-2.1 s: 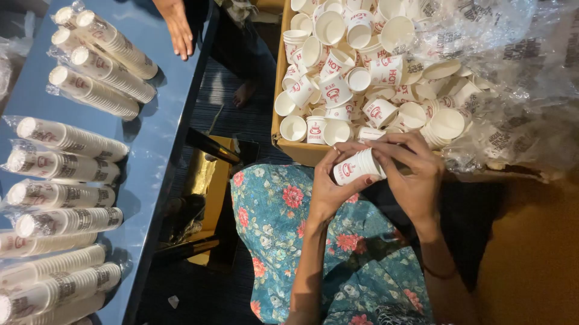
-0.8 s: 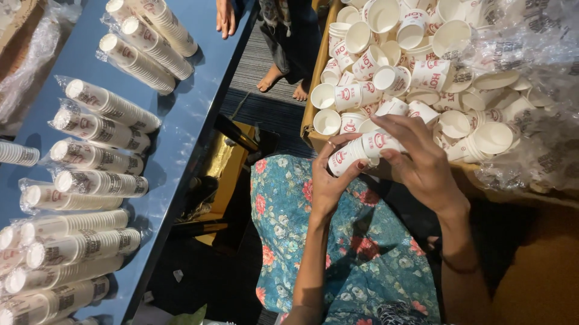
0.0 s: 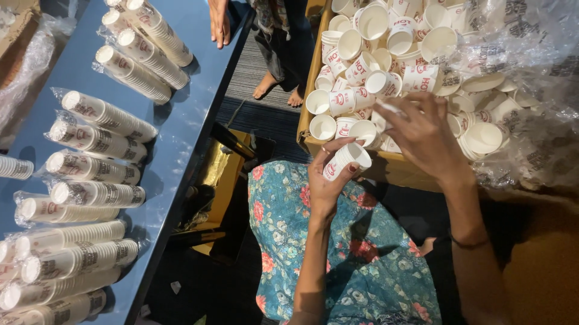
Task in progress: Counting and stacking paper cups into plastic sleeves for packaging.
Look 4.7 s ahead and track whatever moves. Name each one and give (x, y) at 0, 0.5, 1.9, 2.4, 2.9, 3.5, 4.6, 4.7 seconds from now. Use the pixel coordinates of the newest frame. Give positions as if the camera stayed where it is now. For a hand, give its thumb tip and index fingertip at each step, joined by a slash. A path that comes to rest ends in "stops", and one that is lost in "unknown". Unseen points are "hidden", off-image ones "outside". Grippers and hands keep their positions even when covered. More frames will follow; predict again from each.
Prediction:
stack of nested white paper cups: (346, 162) (354, 168) (368, 172) (383, 175) (375, 172) (368, 167) (357, 170) (347, 164)
white paper cup with red print: (389, 112) (376, 156) hidden hidden hidden hidden hidden hidden
white paper cup with red print: hidden hidden hidden hidden (444, 132) (385, 150) hidden hidden
left hand: (357, 162)/(351, 140) (375, 175)/(361, 135) (372, 180)/(371, 151) (394, 180)/(385, 140) (381, 172)/(386, 151) (377, 169)/(370, 136) (356, 168)/(362, 150) (345, 157)/(350, 140)
right hand: (384, 133)/(377, 108) (381, 168)/(382, 153) (446, 151)/(445, 138) (467, 138)/(470, 125) (434, 118)/(445, 104) (405, 160)/(405, 150) (393, 154)/(381, 151) (385, 130)/(383, 119)

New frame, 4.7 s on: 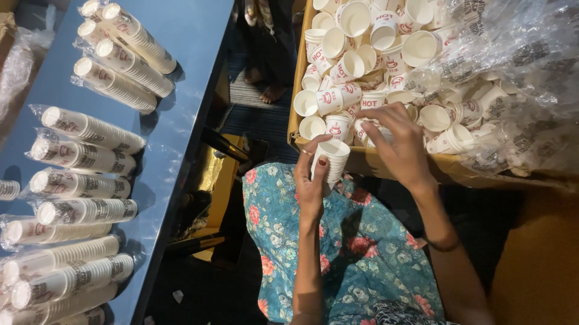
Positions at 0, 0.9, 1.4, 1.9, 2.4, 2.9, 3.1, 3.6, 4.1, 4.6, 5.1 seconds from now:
stack of nested white paper cups: (329, 162) (356, 180) (352, 167) (356, 180) (348, 171) (354, 177) (354, 185) (350, 175) (360, 176) (356, 175) (362, 175)
white paper cup with red print: (372, 102) (372, 102) (372, 102) (372, 102) (371, 103) (375, 154) hidden hidden hidden hidden hidden
left hand: (325, 156)/(330, 137) (360, 180)/(369, 156) (356, 164)/(349, 131) (362, 181)/(366, 151) (351, 172)/(350, 144) (361, 179)/(361, 145) (362, 190)/(365, 151) (354, 175)/(352, 143) (372, 184)/(359, 137) (363, 177)/(358, 141) (368, 180)/(362, 146)
right hand: (364, 125)/(360, 114) (382, 182)/(378, 170) (400, 127)/(406, 119) (380, 179)/(371, 171) (377, 115)/(376, 106) (391, 170)/(390, 159) (387, 183)/(379, 171) (370, 118)/(383, 94) (373, 164)/(366, 146) (436, 119)/(447, 107) (459, 122)/(459, 104)

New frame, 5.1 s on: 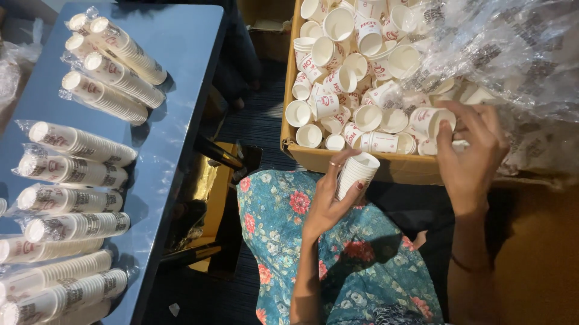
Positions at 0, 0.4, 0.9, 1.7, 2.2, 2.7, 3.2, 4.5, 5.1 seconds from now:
stack of nested white paper cups: (356, 178) (373, 183) (369, 180) (370, 178) (367, 179) (365, 179) (366, 187) (358, 184) (362, 192)
white paper cup with red print: (431, 122) (385, 167) hidden hidden hidden hidden hidden hidden hidden
white paper cup with red print: hidden hidden (444, 140) (433, 127) (434, 118) (414, 142) (395, 162) hidden hidden
left hand: (362, 183)/(354, 150) (385, 197)/(360, 146) (378, 190)/(370, 152) (379, 188)/(369, 149) (376, 188)/(366, 148) (376, 189)/(361, 148) (376, 199)/(368, 154) (364, 198)/(355, 154) (374, 206)/(372, 154)
right hand: (447, 123)/(445, 106) (391, 160)/(382, 151) (434, 144)/(451, 130) (434, 142)/(439, 131) (429, 137)/(437, 127) (430, 155)/(439, 145) (414, 170)/(412, 161) (410, 139)/(417, 124) (379, 190)/(376, 181)

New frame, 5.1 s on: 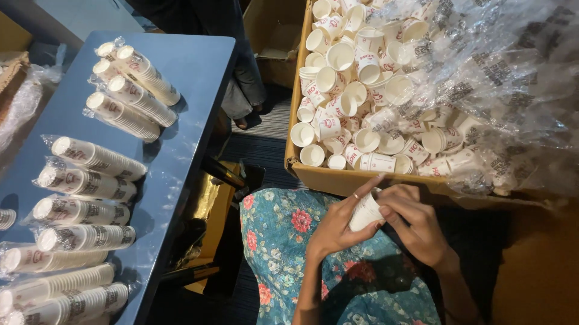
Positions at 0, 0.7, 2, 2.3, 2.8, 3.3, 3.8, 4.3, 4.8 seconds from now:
stack of nested white paper cups: (366, 212) (350, 215) (346, 240) (355, 228) (372, 252) (424, 296) (477, 289) (473, 277) (451, 276)
clear plastic sleeve: hidden hidden (408, 191) (402, 192) (402, 192) (403, 228) (376, 230) (381, 222) (373, 226)
left hand: (377, 226)/(377, 176) (343, 186)/(358, 173) (340, 233)/(353, 205) (352, 229)/(354, 204) (401, 275)/(406, 236) (368, 225)/(371, 224) (427, 244)/(401, 226) (395, 240)/(395, 241) (388, 261)/(386, 255)
right hand: (382, 211)/(380, 203) (387, 153)/(366, 132) (415, 228)/(413, 203) (388, 273)/(406, 253) (418, 261)/(387, 250) (438, 287)/(401, 260) (499, 294)/(479, 284) (512, 295)/(471, 261) (482, 285)/(449, 260)

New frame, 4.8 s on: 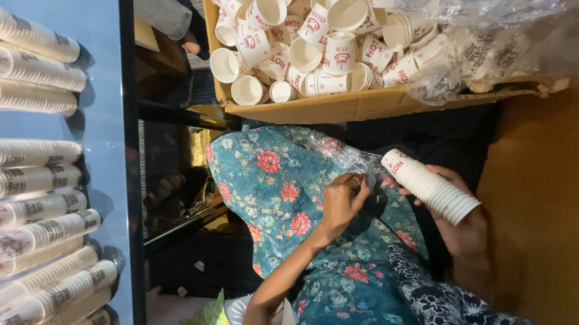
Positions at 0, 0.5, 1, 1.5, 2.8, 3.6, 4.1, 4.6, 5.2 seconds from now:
stack of nested white paper cups: (430, 187) (417, 207) (410, 208) (433, 194) (400, 212) (393, 206) (391, 207) (390, 196) (390, 183)
clear plastic sleeve: (342, 153) (349, 155) (346, 155) (341, 155) (349, 157) (348, 157) (351, 158) (347, 160) (366, 167)
left hand: (366, 185)/(364, 179) (361, 185)/(358, 180) (358, 186)/(355, 180) (354, 185)/(349, 177) (353, 190)/(351, 178) (343, 195)/(352, 178) (341, 185)/(339, 178) (362, 196)/(362, 193) (390, 207)/(385, 202)
right hand: (462, 192)/(428, 169) (429, 211)/(409, 191) (448, 214)/(405, 192) (482, 203)/(434, 180) (417, 221)/(392, 199) (420, 206)/(382, 181) (387, 225)/(384, 181) (393, 224)/(402, 183) (412, 204)/(418, 176)

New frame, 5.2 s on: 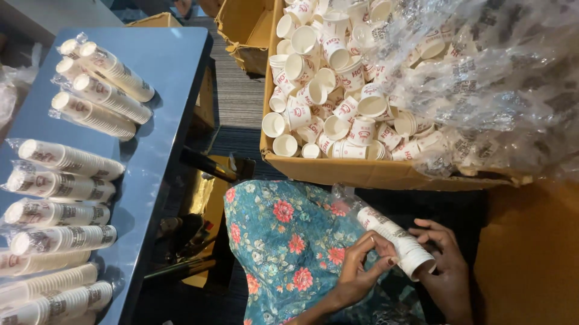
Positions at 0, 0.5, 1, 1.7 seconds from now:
stack of nested white paper cups: (395, 242) (393, 244) (390, 249) (379, 229)
clear plastic sleeve: (375, 224) (380, 235) (387, 247) (377, 227)
left hand: (396, 261)/(391, 257) (392, 256)/(390, 253) (403, 270)/(401, 263) (383, 260)/(385, 244)
right hand: (413, 266)/(419, 239) (416, 258)/(417, 239) (415, 255)/(424, 251) (421, 246)/(412, 239)

